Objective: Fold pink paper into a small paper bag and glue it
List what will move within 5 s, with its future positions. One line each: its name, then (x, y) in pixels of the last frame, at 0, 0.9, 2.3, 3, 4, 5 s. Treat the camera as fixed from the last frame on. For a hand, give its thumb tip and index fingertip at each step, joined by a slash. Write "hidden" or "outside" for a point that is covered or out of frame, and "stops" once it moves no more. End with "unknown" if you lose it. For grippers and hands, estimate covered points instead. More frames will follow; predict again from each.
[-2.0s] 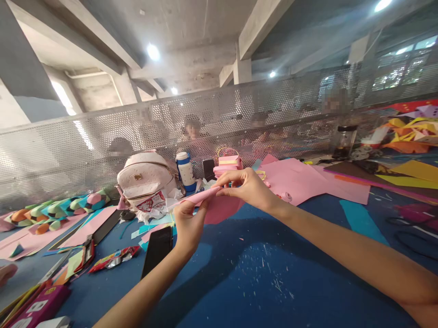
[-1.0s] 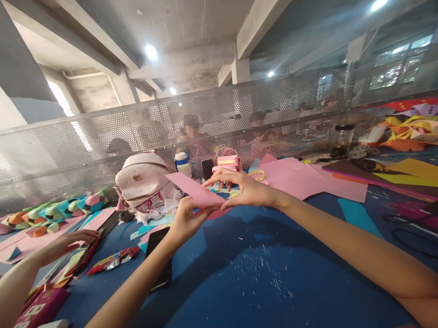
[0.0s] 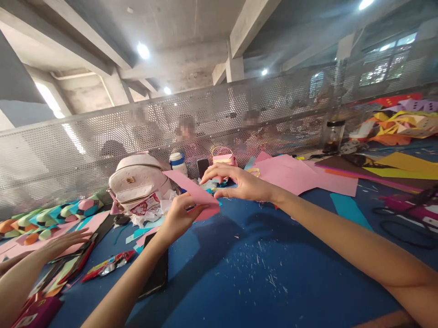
folded pink paper: (198, 195) (205, 200) (225, 201) (225, 207) (230, 213) (239, 231)
left hand: (209, 205)/(215, 205) (206, 205)/(215, 196) (209, 201)/(213, 182) (205, 199)/(211, 184) (212, 207)/(218, 191) (203, 220)/(214, 186)
right hand: (212, 198)/(202, 185) (210, 214)/(223, 214) (206, 193)/(206, 200) (214, 190)/(206, 195) (212, 190)/(215, 192) (213, 189)/(213, 192)

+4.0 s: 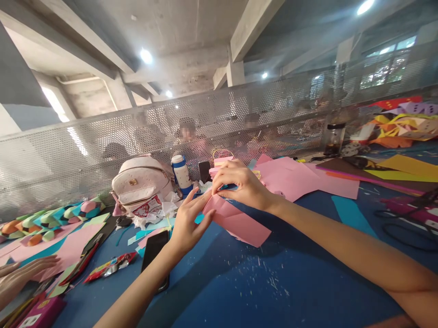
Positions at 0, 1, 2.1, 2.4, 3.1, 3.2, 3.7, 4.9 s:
folded pink paper: (231, 215) (240, 233) (233, 233) (222, 232) (192, 203) (191, 203) (191, 194) (181, 195)
left hand: (213, 209)/(219, 193) (204, 221)/(215, 188) (205, 203)/(222, 205) (192, 195)/(203, 182) (219, 214)/(212, 196) (218, 214)/(213, 195) (201, 200)/(200, 192) (204, 201)/(214, 196)

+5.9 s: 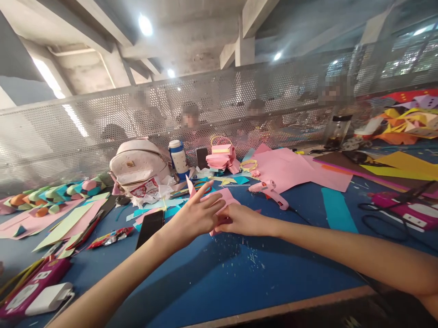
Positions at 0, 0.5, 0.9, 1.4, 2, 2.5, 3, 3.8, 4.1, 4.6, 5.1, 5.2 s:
folded pink paper: (216, 202) (216, 206) (215, 204) (210, 200) (209, 203) (207, 225) (208, 229) (214, 234) (216, 235) (217, 235) (219, 232) (220, 232)
left hand: (216, 216)/(217, 219) (208, 237)/(197, 207) (207, 231)/(204, 208) (200, 227)/(206, 219) (196, 224)/(202, 217) (190, 220)/(195, 216) (189, 219)/(193, 217) (190, 223)/(194, 223) (190, 223)/(193, 223) (189, 221)/(190, 226) (190, 222)/(194, 218) (193, 226)/(194, 220)
right hand: (216, 231)/(214, 234) (218, 236)/(216, 239) (211, 236)/(211, 239) (203, 222)/(199, 225) (196, 221)/(194, 225) (191, 213)/(202, 223) (188, 212)/(192, 215) (190, 217)/(193, 212) (192, 210)/(197, 212) (196, 208)/(199, 211) stops

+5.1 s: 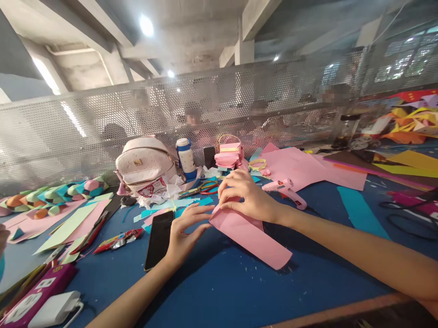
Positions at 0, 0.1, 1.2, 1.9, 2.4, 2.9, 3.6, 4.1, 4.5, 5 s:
folded pink paper: (246, 234) (247, 234) (245, 240) (241, 241) (222, 213) (204, 219) (213, 203) (220, 228) (230, 242) (233, 248)
left hand: (211, 224)/(216, 218) (215, 228)/(217, 221) (213, 224)/(218, 222) (211, 223)/(217, 224) (283, 321)/(304, 276) unknown
right hand: (219, 207)/(222, 208) (219, 207)/(222, 209) (216, 217)/(219, 220) (216, 213)/(220, 216) (229, 177)/(229, 180) (227, 190)/(233, 192) (230, 199)/(230, 204) (236, 205)/(235, 213) (245, 228)/(253, 235) (250, 227)/(259, 235)

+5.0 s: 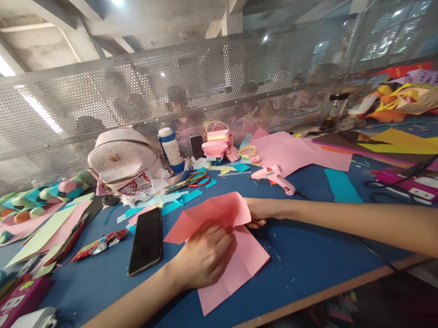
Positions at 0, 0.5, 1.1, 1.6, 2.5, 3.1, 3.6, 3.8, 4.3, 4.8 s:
folded pink paper: (220, 242) (219, 242) (217, 236) (220, 241) (197, 206) (201, 200) (207, 210) (208, 213) (206, 216) (205, 220)
pink hot glue gun: (273, 176) (273, 176) (273, 176) (273, 176) (273, 176) (273, 176) (273, 176) (273, 176) (273, 176) (286, 218)
left hand: (228, 248)/(236, 243) (228, 251)/(238, 234) (235, 247)/(235, 231) (234, 258)/(235, 248) (239, 262)/(243, 260) (200, 225)/(214, 214) (213, 243)/(228, 228) (216, 255)/(230, 236) (235, 282)/(232, 234) (214, 240)/(228, 230)
right hand: (239, 219)/(247, 226) (235, 218)/(244, 226) (234, 220)/(240, 226) (232, 219)/(246, 225) (220, 196)/(223, 202) (221, 206)/(223, 213) (242, 215)/(243, 222) (278, 193)/(279, 196) (272, 185)/(274, 184) (283, 232)/(287, 234)

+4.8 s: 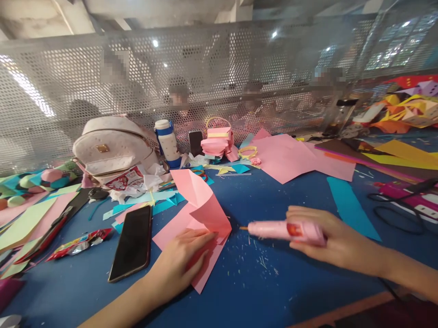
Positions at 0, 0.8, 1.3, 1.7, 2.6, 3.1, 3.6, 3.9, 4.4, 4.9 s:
pink hot glue gun: (290, 231) (255, 235) (255, 232) (258, 231) (263, 245) (269, 204) (273, 174) (261, 177) (264, 179) (265, 179)
left hand: (207, 249)/(223, 239) (199, 253)/(222, 236) (202, 249)/(222, 236) (202, 251)/(222, 238) (200, 252)/(221, 238) (202, 250)/(221, 237) (201, 254)/(219, 245) (205, 260)/(224, 246) stops
right hand: (285, 247)/(288, 249) (257, 245)/(272, 246) (258, 243)/(256, 242) (259, 239)/(273, 243) (265, 246)/(276, 249) unknown

